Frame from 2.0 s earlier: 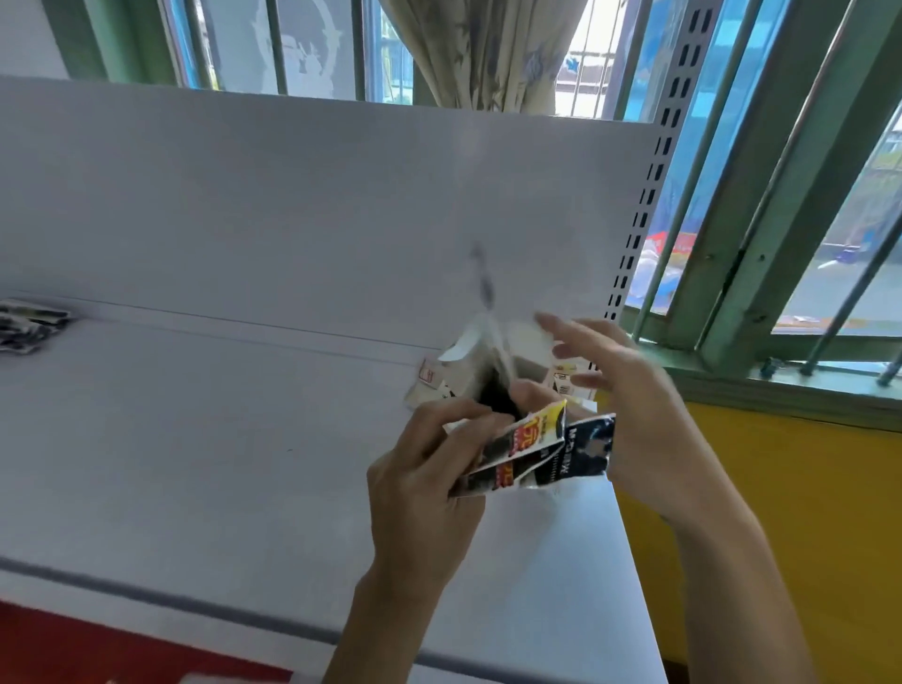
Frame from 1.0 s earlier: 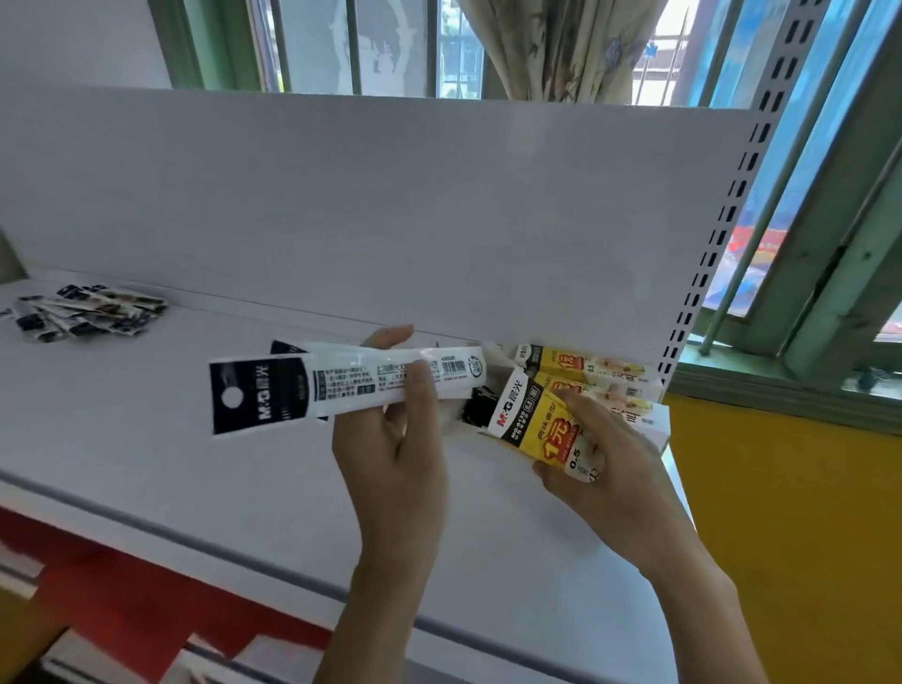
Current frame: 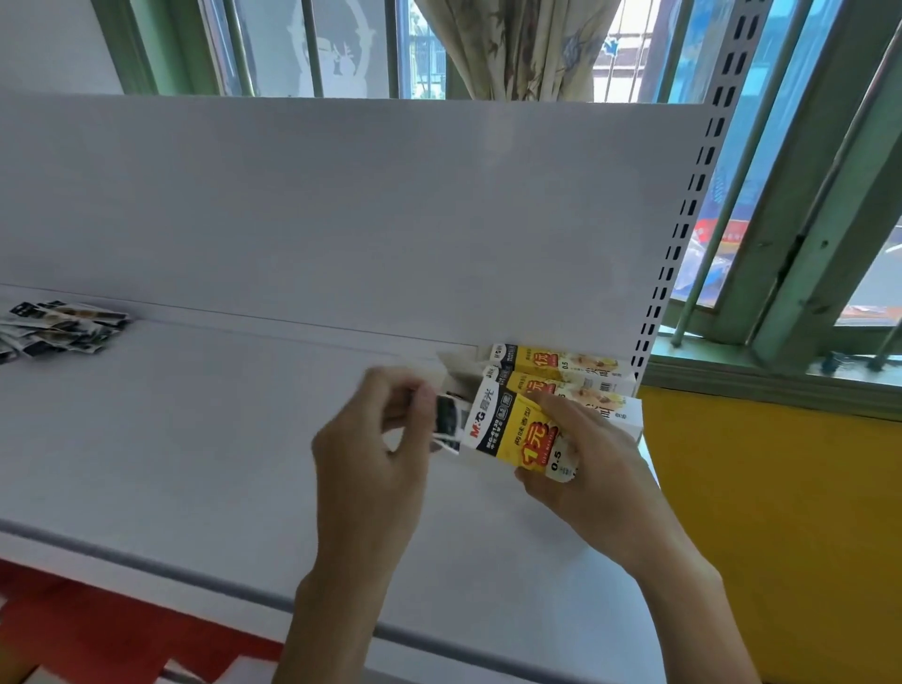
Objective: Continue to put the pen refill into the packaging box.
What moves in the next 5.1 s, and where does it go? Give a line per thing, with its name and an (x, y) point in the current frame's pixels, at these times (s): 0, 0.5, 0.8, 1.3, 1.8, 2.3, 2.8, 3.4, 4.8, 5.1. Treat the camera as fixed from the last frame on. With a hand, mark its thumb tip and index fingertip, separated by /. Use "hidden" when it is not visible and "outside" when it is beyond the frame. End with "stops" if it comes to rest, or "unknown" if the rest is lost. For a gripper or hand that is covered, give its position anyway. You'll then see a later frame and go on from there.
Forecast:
yellow M&G refill box: (524, 432) (545, 444) (547, 449) stops
pair of pen refill packets: (448, 420) (479, 428) hidden hidden hidden hidden hidden hidden hidden hidden
single pen refill packet: hidden hidden hidden hidden hidden (10, 343) (10, 343) outside outside outside
left hand: (438, 377)/(438, 374) (475, 420)/(486, 402) (463, 436)/(486, 433) (33, 492)/(57, 472) outside outside outside outside outside outside
right hand: (513, 464)/(521, 384) (546, 470)/(542, 388) (548, 466)/(541, 392) (168, 450)/(165, 417) outside outside outside outside outside outside

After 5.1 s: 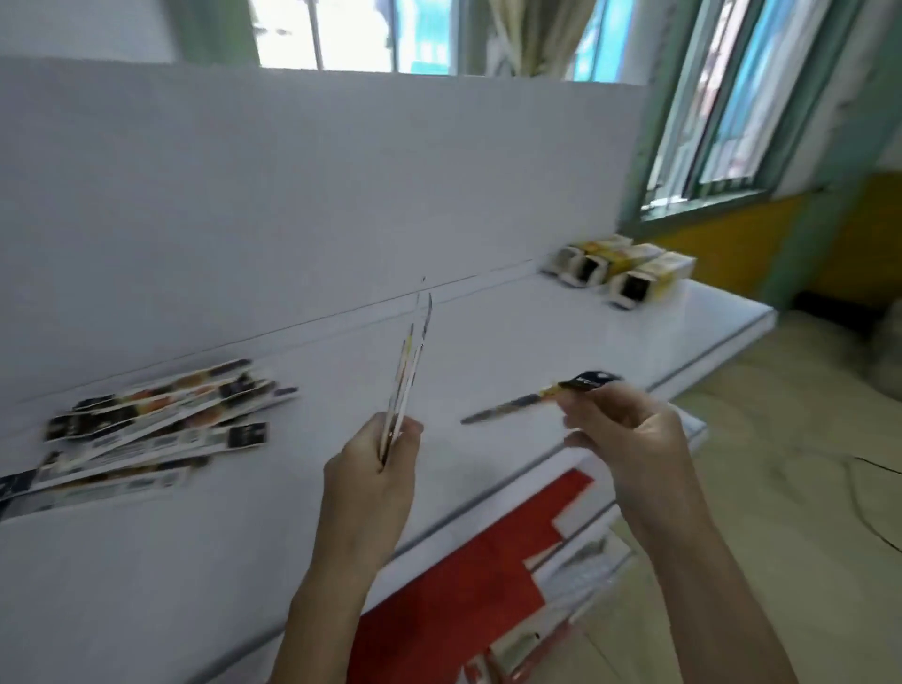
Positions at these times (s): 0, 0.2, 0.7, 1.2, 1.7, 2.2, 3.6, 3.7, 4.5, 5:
yellow M&G refill box: (651, 279) (651, 279) (651, 279) (651, 279) (650, 288) (686, 230) (728, 207) (721, 212) (724, 233) (711, 236)
pair of pen refill packets: (406, 374) (581, 367) (718, 360) (689, 276) (626, 272) (732, 261) (725, 246) (714, 245) (660, 230) (684, 232)
single pen refill packet: (543, 396) (746, 454) (883, 490) (780, 311) (641, 266) (662, 236) hidden hidden hidden hidden
left hand: (407, 414)/(426, 434) (595, 403)/(622, 415) (740, 391)/(757, 402) (693, 288)/(707, 292) (637, 276)/(646, 278) (748, 235)/(726, 210) (740, 227)/(737, 209) (737, 227)/(738, 211) (740, 187)/(706, 196) (748, 182)/(740, 186)
right hand: (556, 394)/(552, 406) (795, 373)/(766, 404) (880, 409)/(867, 416) (795, 292)/(788, 303) (674, 274)/(653, 242) (709, 247)/(687, 217) (757, 175)/(729, 177) (746, 225)/(706, 206) (702, 264)/(716, 222) (694, 266)/(680, 228)

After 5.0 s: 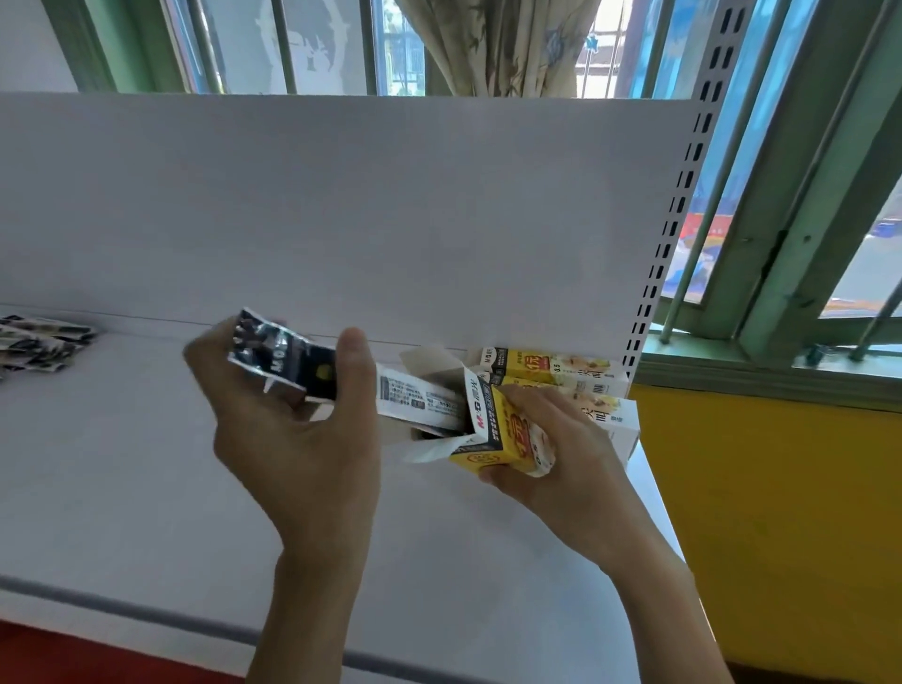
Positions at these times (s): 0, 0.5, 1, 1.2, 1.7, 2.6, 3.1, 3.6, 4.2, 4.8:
yellow M&G refill box: (502, 426) (522, 416) (536, 442) (543, 456) (451, 463) stops
pair of pen refill packets: (369, 384) (469, 395) hidden hidden hidden hidden hidden hidden hidden hidden
left hand: (358, 324)/(305, 326) (470, 390)/(476, 387) (475, 412)/(489, 423) (452, 435)/(456, 435) outside outside outside outside outside outside
right hand: (474, 469)/(484, 381) (499, 450)/(510, 364) (544, 455)/(539, 380) (541, 459)/(535, 399) (107, 505)/(111, 479) outside outside outside outside outside

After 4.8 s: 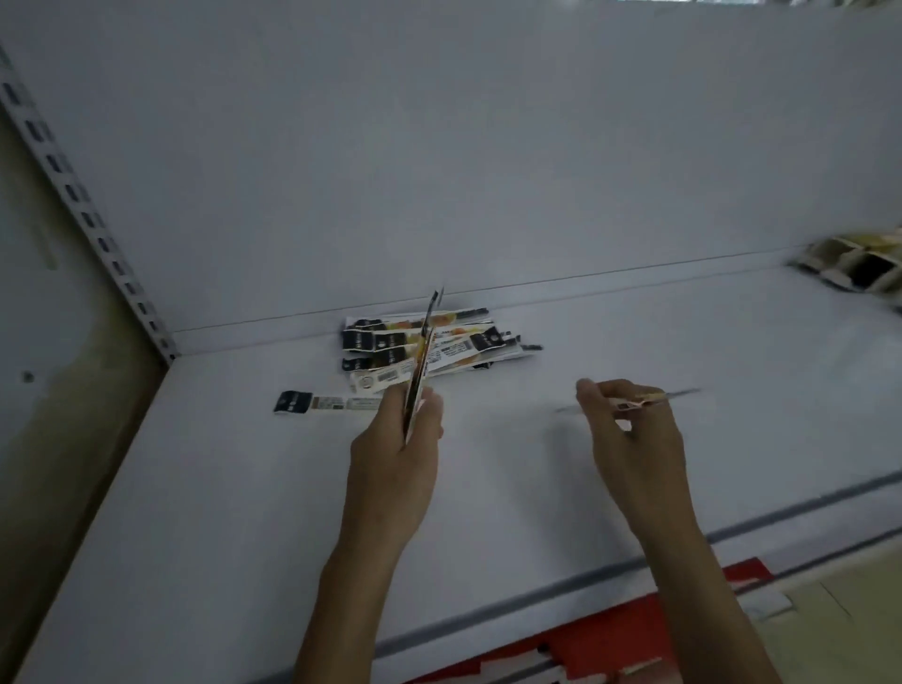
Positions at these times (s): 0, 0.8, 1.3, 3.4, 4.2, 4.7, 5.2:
pair of pen refill packets: (421, 367) outside outside outside outside outside outside
single pen refill packet: (630, 402) outside outside outside hidden hidden hidden
left hand: (428, 384)/(446, 393) outside outside outside unknown
right hand: (583, 380)/(578, 394) outside outside outside outside outside outside

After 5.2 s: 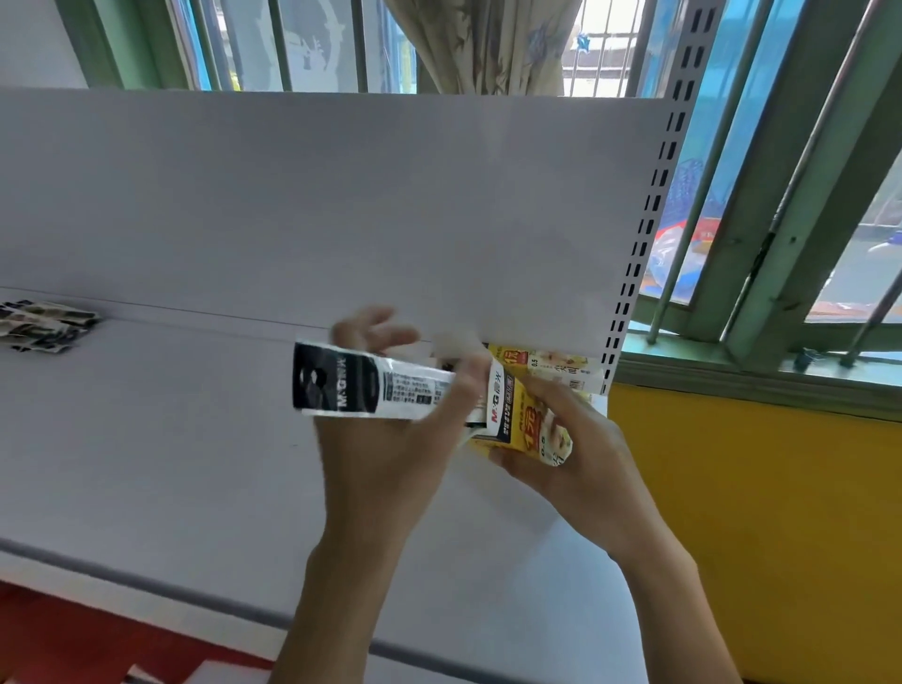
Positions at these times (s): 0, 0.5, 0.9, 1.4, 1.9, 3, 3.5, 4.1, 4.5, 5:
yellow M&G refill box: (524, 417) (508, 412) (497, 417) (497, 426) (498, 419) hidden hidden hidden hidden hidden
pair of pen refill packets: (395, 386) (431, 387) (445, 401) hidden hidden hidden hidden hidden hidden hidden
left hand: (494, 351)/(416, 307) (436, 338)/(404, 334) (443, 364)/(440, 359) (446, 380)/(460, 384) (424, 408)/(434, 390) outside outside outside outside outside
right hand: (488, 456)/(504, 375) (480, 449)/(493, 373) (475, 441)/(488, 367) (490, 460)/(500, 385) (488, 423)/(499, 359) outside outside outside outside outside

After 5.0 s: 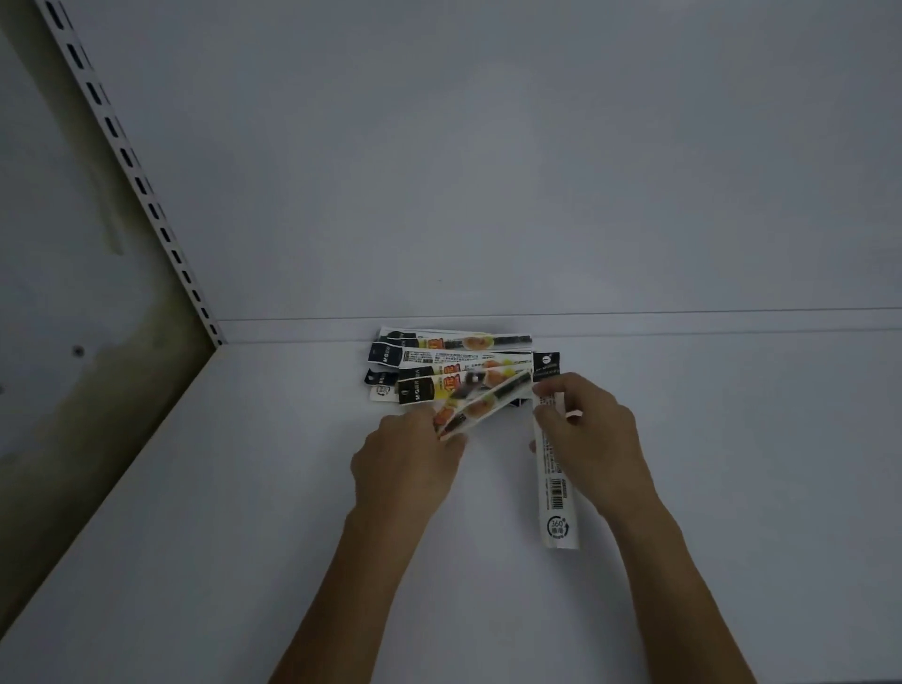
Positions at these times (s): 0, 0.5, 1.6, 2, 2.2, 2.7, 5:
pair of pen refill packets: (458, 409) (381, 453) outside outside outside outside outside
single pen refill packet: (554, 451) (559, 461) outside outside outside outside outside
left hand: (460, 418)/(436, 408) (390, 422)/(371, 402) outside outside outside outside outside
right hand: (544, 400)/(530, 388) (537, 425)/(542, 385) outside outside outside outside outside

